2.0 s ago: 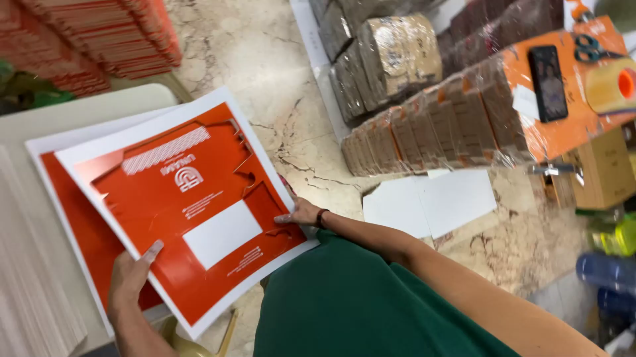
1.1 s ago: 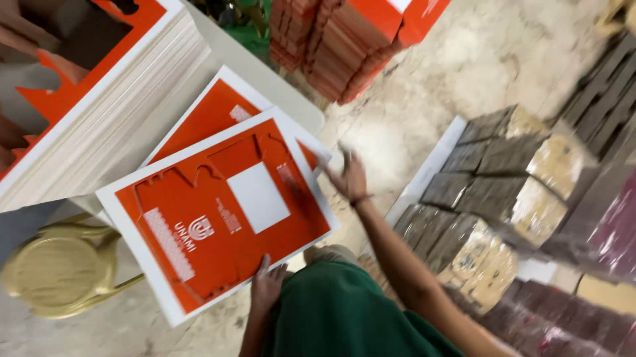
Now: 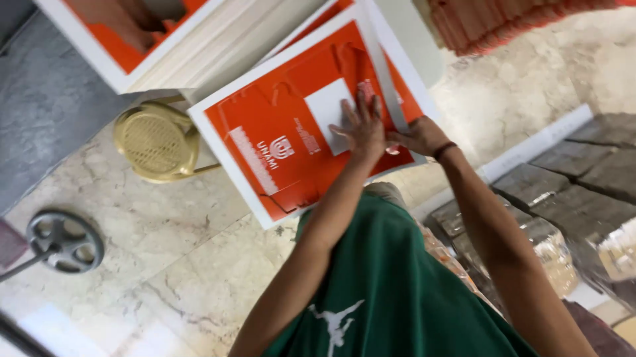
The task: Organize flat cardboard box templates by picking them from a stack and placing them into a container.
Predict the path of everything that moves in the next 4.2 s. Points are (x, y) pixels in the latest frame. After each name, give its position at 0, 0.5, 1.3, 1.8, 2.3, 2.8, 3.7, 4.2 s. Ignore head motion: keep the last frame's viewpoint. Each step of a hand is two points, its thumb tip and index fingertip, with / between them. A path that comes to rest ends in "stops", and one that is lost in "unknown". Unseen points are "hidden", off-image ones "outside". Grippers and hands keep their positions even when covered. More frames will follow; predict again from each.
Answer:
orange die-cut box templates: (303, 124) (321, 122) (331, 120) (335, 120) (336, 120) (334, 124) (326, 118) (333, 122)
left hand: (376, 138)/(377, 97) (352, 130)/(373, 109) (367, 154)/(367, 110) (354, 167)/(348, 118) (350, 161)/(350, 119) (350, 157)/(353, 121) (294, 184)/(264, 193) (288, 187)/(267, 193)
right hand: (389, 137)/(413, 142) (421, 126)/(418, 131) (401, 149)/(396, 147) (362, 159)/(370, 171) (368, 159)/(372, 188) (368, 166)/(365, 173) (408, 102)/(429, 92) (401, 80)/(430, 76)

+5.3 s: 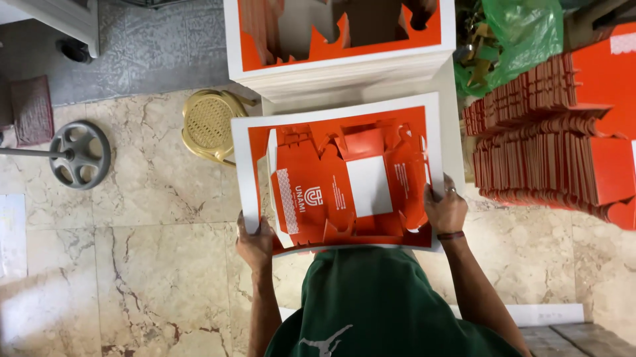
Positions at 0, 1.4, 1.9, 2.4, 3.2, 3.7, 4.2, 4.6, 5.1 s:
orange die-cut box templates: (346, 186) (333, 146) (333, 146) (352, 175) (353, 191) (392, 180) outside outside outside
white-edged orange cardboard offcut frames: (343, 174) (340, 16) stops
left hand: (262, 218)/(244, 211) (275, 57)/(255, 12) (272, 83)/(268, 35) (294, 196)/(273, 190) (269, 204)/(264, 193) (308, 174)/(302, 176) outside (574, 29)/(581, 24) (612, 31)/(604, 33)
right hand: (426, 186)/(442, 176) (390, 19)/outside (382, 54)/(376, 15) (394, 191)/(418, 170) (442, 217)/(451, 200) (463, 234)/(459, 226) outside outside outside

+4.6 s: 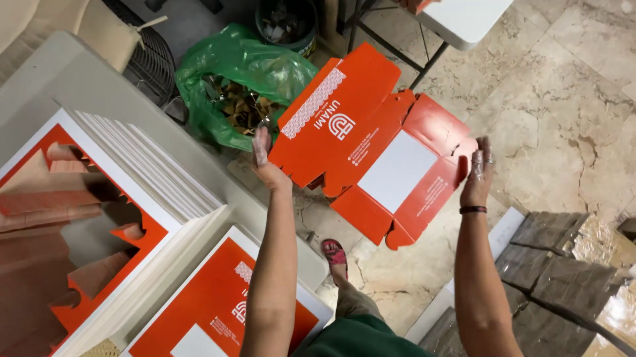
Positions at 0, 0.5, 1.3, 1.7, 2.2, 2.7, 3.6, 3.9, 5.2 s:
orange die-cut box templates: (373, 147) (373, 137) hidden hidden hidden (350, 204) stops
orange printed sheets with white border: (224, 312) (224, 312) (233, 318) (234, 313) (227, 317) (224, 326) (229, 345) (221, 341) (220, 342)
left hand: (254, 140)/(259, 129) (285, 115)/(286, 114) (156, 342)/(133, 336) (156, 334)/(140, 325) (146, 337)/(136, 330) outside outside (277, 332)/(238, 308) (272, 319)/(257, 284)
right hand: (480, 150)/(488, 139) (479, 136)/(471, 142) (323, 300)/(328, 291) (321, 305)/(333, 295) (317, 307)/(326, 295) (314, 311)/(326, 296) (304, 334)/(315, 334) (309, 331)/(321, 326) (222, 278)/(248, 283)

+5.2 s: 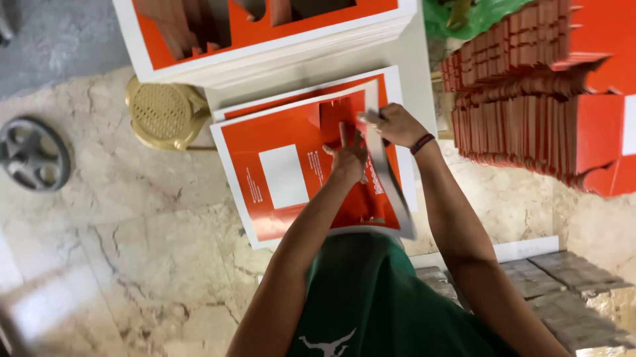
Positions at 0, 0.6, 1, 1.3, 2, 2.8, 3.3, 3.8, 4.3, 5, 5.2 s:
orange printed sheets with white border: (310, 169) (324, 174) (324, 171) (330, 173) (331, 178) (333, 173) (335, 172) (332, 174) (330, 170) (335, 194) (309, 174)
left hand: (362, 182)/(365, 144) (306, 136)/(300, 105) (329, 222)/(354, 190) (331, 217)/(360, 190) (313, 209)/(346, 186) (288, 230)/(305, 192) (280, 216)/(301, 179) (282, 210)/(299, 180) (291, 143)/(278, 111) (259, 212)/(267, 198) (258, 225)/(261, 203)
right hand: (364, 114)/(381, 136) (364, 232)/(358, 225) (347, 220)/(352, 215) (340, 233)/(346, 222) (346, 228)/(347, 221) (301, 238)/(310, 236) (298, 247)/(310, 234) (283, 251)/(295, 241) (295, 225)/(305, 230) (335, 259)/(346, 250) (383, 248)/(387, 235)

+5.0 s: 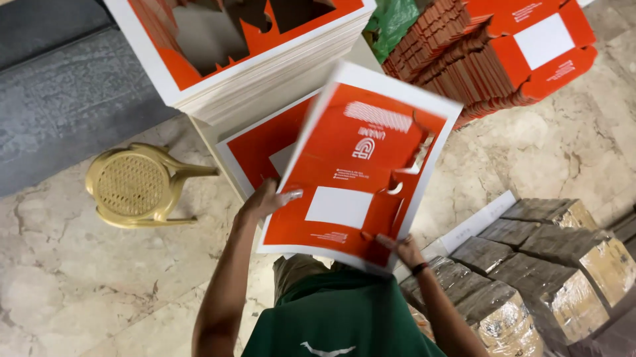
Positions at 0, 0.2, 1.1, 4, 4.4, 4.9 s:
orange printed sheets with white border: (356, 171) (327, 162) (310, 178) (310, 166) (314, 161) (316, 164)
left hand: (301, 201)/(300, 191) (296, 225)/(289, 208) (362, 209)/(353, 188) (276, 238)/(269, 235) (280, 241)/(250, 228) (297, 231)/(264, 209)
right hand: (374, 238)/(377, 229) (414, 201)/(410, 192) (382, 178)/(385, 190) unknown

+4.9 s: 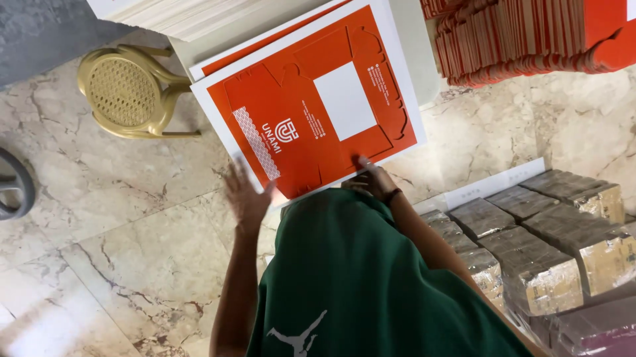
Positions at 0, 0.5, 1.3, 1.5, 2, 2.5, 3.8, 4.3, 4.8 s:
orange printed sheets with white border: (310, 107) (311, 108) (321, 107) (318, 105) (321, 106) (320, 106) (315, 110) (312, 110) (322, 121)
left hand: (275, 181)/(240, 153) (357, 144)/(355, 98) (330, 150)/(333, 106) (329, 153)/(330, 107) (325, 148)/(333, 105) (331, 146)/(331, 105) (260, 168)/(230, 178) (241, 179)/(217, 172) (247, 194)/(218, 188)
right hand: (360, 155)/(359, 162) (352, 156)/(348, 153) (351, 164)/(346, 153) (350, 171)/(347, 158) (348, 152)/(346, 167) (354, 165)/(347, 160) (396, 80)/(417, 80) (401, 76)/(416, 65) (420, 84)/(437, 65)

